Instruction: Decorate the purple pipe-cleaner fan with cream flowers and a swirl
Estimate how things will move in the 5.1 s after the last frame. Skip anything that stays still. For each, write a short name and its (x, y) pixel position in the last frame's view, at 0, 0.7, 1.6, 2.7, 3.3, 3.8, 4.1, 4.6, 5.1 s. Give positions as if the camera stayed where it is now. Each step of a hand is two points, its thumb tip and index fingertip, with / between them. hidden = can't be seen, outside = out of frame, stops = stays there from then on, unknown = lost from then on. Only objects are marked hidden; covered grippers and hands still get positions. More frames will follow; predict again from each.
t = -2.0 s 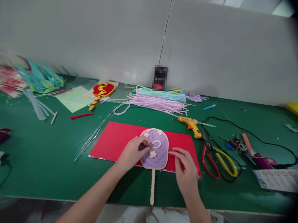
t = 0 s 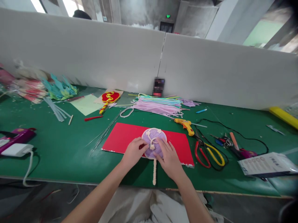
left hand: (149, 145)/(148, 148) (147, 147)/(148, 144) (151, 145)/(151, 147) (152, 147)/(157, 147) (151, 160)/(157, 148) (150, 159)/(157, 148) (151, 160)/(157, 147) (151, 159)/(157, 147) (151, 156)/(158, 146)
right hand: (156, 153)/(157, 140) (156, 153)/(158, 140) (163, 153)/(159, 140) (163, 153)/(159, 140) (164, 151)/(162, 139) (187, 131)/(186, 131) (162, 138)/(163, 139) (161, 139)/(160, 140) (161, 135)/(159, 138)

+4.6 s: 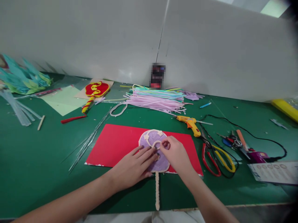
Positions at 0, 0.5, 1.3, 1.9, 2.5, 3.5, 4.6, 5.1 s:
yellow hot glue gun: (191, 123) (191, 123) (191, 123) (191, 123) (191, 123) (191, 122) (200, 149) (190, 156)
left hand: (152, 174)/(159, 156) (152, 169)/(160, 156) (150, 169)/(159, 155) (150, 170)/(157, 155) (149, 172)/(158, 156) (149, 169)/(157, 156) (154, 162)/(155, 158) (151, 159)/(156, 153)
right hand: (162, 145)/(162, 145) (163, 141)/(160, 143) (161, 145)/(159, 140) (161, 147)/(160, 141) (178, 140)/(174, 136) (191, 124)/(195, 127) (194, 162)/(206, 149) (188, 171)/(195, 158)

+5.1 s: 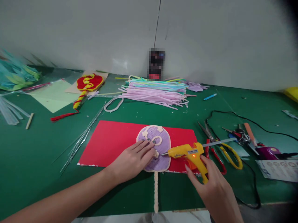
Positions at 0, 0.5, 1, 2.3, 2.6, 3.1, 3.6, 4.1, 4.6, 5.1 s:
yellow hot glue gun: (192, 154) (186, 155) (186, 156) (186, 157) (188, 156) (188, 155) (187, 155) (189, 156) (186, 156) (187, 158)
right hand: (190, 171)/(198, 156) (188, 171)/(193, 158) (190, 171)/(192, 160) (189, 173)/(192, 162) (191, 172)/(194, 161) (188, 170)/(194, 161) (191, 170)/(193, 160) (192, 172)/(196, 161) (190, 172)/(194, 161) (187, 172)/(193, 163)

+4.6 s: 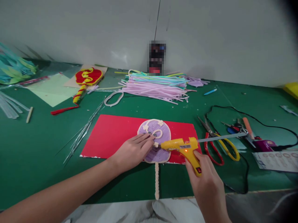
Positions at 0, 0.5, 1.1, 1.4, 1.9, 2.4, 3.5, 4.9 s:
yellow hot glue gun: (186, 147) (186, 149) (188, 149) (189, 149) (191, 146) (203, 128) (197, 127) (197, 127)
left hand: (149, 148)/(153, 142) (149, 147)/(154, 142) (149, 147)/(154, 142) (149, 148)/(153, 142) (150, 149)/(153, 143) (151, 153)/(153, 146) (149, 152)/(156, 142) (144, 170)/(154, 152)
right hand: (189, 162)/(193, 153) (186, 163)/(192, 154) (190, 164)/(194, 155) (192, 164)/(195, 155) (190, 159)/(198, 151) (195, 135)/(207, 132) (165, 159)/(156, 150) (167, 162)/(159, 152)

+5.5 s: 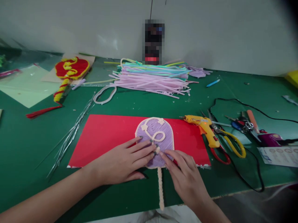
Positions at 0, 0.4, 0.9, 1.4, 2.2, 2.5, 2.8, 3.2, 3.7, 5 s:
left hand: (145, 178)/(154, 158) (145, 177)/(156, 157) (146, 175)/(155, 157) (142, 167)/(155, 153) (139, 151)/(150, 145) (139, 152)/(150, 145) (143, 160)/(154, 151) (144, 166)/(151, 158) (146, 165)/(155, 156) (148, 162)/(157, 153)
right hand: (171, 165)/(160, 155) (172, 166)/(165, 156) (164, 167)/(158, 159) (164, 166)/(157, 160) (159, 163)/(156, 162) (159, 163)/(156, 161) (159, 162)/(156, 162) (160, 162)/(155, 159) (162, 164)/(157, 162) (166, 171)/(158, 165)

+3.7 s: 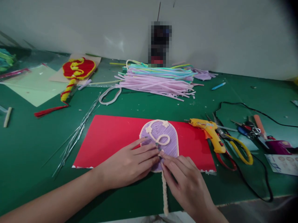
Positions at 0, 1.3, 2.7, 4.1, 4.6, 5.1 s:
left hand: (151, 168)/(159, 160) (153, 166)/(161, 156) (149, 164)/(158, 156) (150, 157)/(162, 149) (156, 149)/(165, 151) (153, 149)/(163, 152)
right hand: (166, 168)/(161, 165) (171, 175)/(162, 168) (167, 171)/(162, 164) stops

